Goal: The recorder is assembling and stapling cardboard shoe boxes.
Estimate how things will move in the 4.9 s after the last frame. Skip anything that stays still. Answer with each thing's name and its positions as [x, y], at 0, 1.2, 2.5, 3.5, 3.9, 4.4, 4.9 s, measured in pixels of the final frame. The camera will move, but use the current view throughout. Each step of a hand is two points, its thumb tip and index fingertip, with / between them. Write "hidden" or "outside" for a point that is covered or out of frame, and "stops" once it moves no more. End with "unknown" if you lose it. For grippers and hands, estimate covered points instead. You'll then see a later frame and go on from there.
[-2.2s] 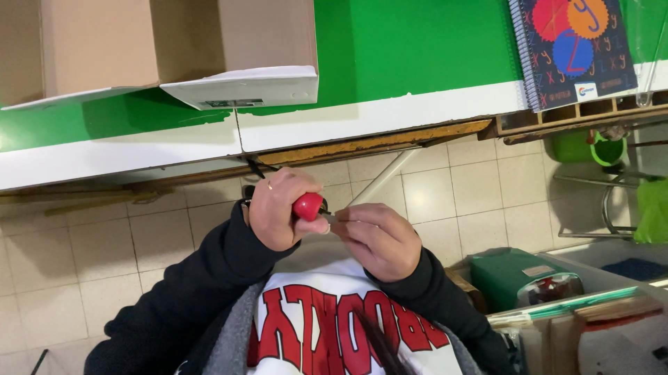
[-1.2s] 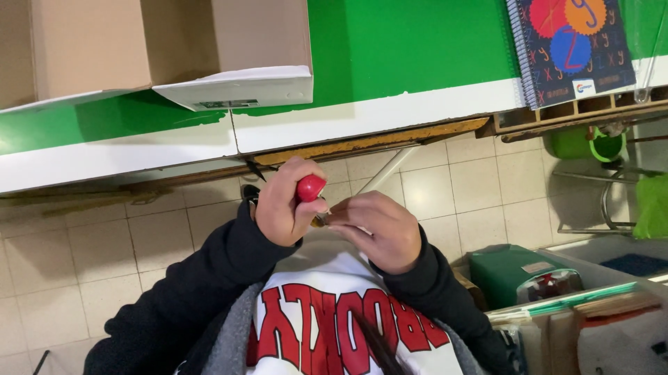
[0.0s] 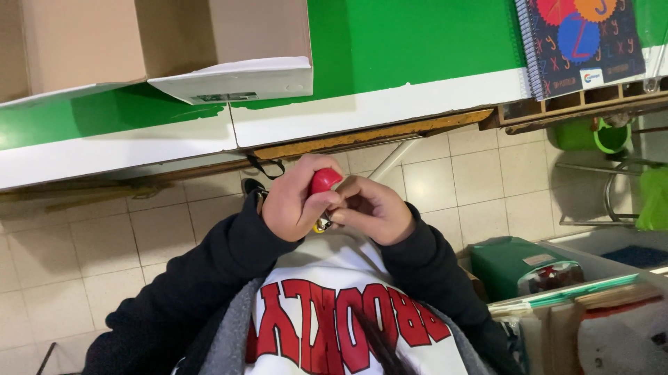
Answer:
red and yellow stapler: [325, 194] [312, 183] [260, 165] [300, 152] [340, 133] [336, 92] [302, 105]
left hand: [336, 195]/[334, 169] [314, 174]/[317, 153] [255, 178]/[251, 143] [295, 182]/[295, 146] [272, 134]/[273, 102] [265, 105]/[271, 93] [268, 101]/[271, 86]
right hand: [338, 225]/[336, 207] [326, 233]/[341, 177] [270, 183]/[274, 145] [315, 173]/[306, 140] [331, 160]/[338, 123] [327, 109]/[319, 55] [290, 121]/[295, 81]

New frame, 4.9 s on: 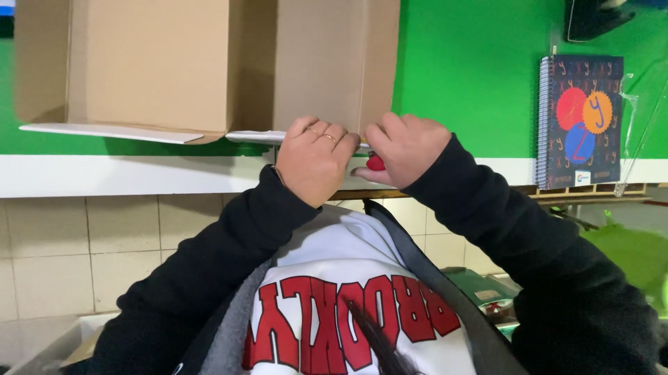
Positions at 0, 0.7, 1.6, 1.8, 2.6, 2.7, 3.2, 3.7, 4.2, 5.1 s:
red and yellow stapler: [377, 161] [370, 157] [406, 137] [386, 141] [387, 142] [386, 141] [371, 140] [368, 142] [370, 142] [397, 153]
open white cardboard shoe box: [219, 58] [226, 55] [239, 47] [241, 48] [248, 51] [248, 50] [248, 51] [250, 49] [253, 45] [256, 40]
right hand: [359, 171]/[378, 139] [365, 154]/[383, 146] [396, 138]/[394, 117] [373, 148]/[373, 127] [382, 155]/[378, 126] [381, 152]/[377, 122] [367, 164]/[367, 127] [361, 159]/[373, 132] [363, 164]/[377, 132] [380, 161]/[393, 128]

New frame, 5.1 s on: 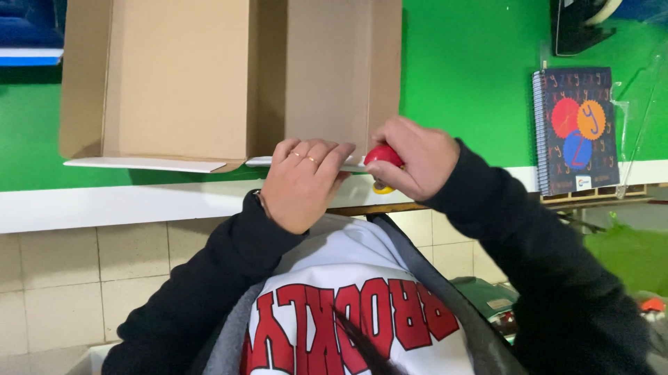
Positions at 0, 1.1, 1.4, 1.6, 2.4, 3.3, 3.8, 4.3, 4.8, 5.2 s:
red and yellow stapler: [383, 167] [391, 210] [391, 211] [387, 209] [368, 167] [361, 160] [362, 162] [364, 161] [350, 158] [313, 159]
left hand: [339, 175]/[350, 148] [383, 244]/[383, 212] [380, 241]/[377, 213] [371, 238]/[370, 212] [336, 170]/[339, 161] [343, 168]/[342, 158] [345, 171]/[343, 159] [314, 165]/[315, 152] [277, 161]/[277, 157] [281, 168]/[282, 163]
right hand: [368, 175]/[378, 143] [423, 208]/[388, 191] [427, 212]/[388, 192] [419, 209]/[385, 188] [371, 178]/[364, 146] [354, 181]/[355, 143] [358, 178]/[361, 148] [361, 174]/[363, 153] [345, 174]/[345, 143] [312, 177]/[312, 147]

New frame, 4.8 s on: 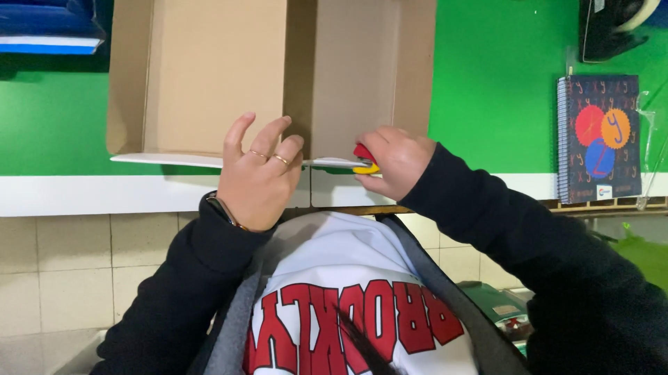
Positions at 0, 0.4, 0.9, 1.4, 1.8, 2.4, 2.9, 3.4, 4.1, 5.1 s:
red and yellow stapler: [365, 159] [329, 159] [331, 158] [319, 160] [318, 164] [351, 188] [369, 200] [368, 215] [376, 223] [351, 217]
left hand: [295, 159]/[295, 155] [298, 166]/[300, 161] [299, 169]/[303, 158] [300, 169]/[304, 160] [300, 171]/[305, 160] [327, 212]/[322, 181] [354, 246]/[349, 212] [355, 260]/[355, 222] [357, 266]/[361, 231] [333, 237]/[324, 207]
right hand: [359, 175]/[361, 144] [326, 176]/[329, 147] [326, 179]/[324, 140] [317, 176]/[321, 150] [318, 176]/[323, 156] [336, 224]/[331, 162] [377, 201]/[370, 158] [379, 227]/[371, 177] [415, 234]/[374, 189] [349, 257]/[338, 192]

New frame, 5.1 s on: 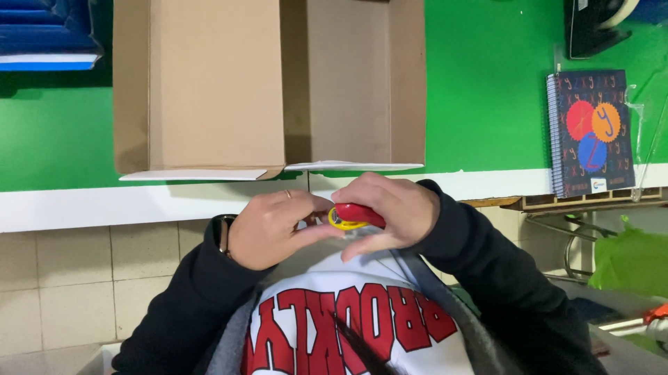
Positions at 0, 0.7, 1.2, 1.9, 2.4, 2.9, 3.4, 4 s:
red and yellow stapler: [354, 217] [331, 159] [330, 166] [337, 156] [337, 157] [332, 158] [332, 162] [335, 173]
open white cardboard shoe box: [278, 77] [275, 78] [280, 78] [282, 77] [280, 77] [285, 77] [291, 77] [298, 67]
left hand: [338, 237]/[327, 209] [296, 173]/[302, 158] [308, 178]/[313, 161] [323, 178]/[320, 164] [314, 184]/[322, 168] [310, 173]/[315, 162] [315, 176]/[319, 165] [322, 182]/[327, 170]
right hand: [354, 256]/[341, 194] [323, 180]/[326, 137] [329, 180]/[324, 138] [335, 160]/[331, 126] [335, 165]/[329, 135] [332, 179]/[330, 144] [331, 181]/[336, 153] [343, 178]/[344, 160]

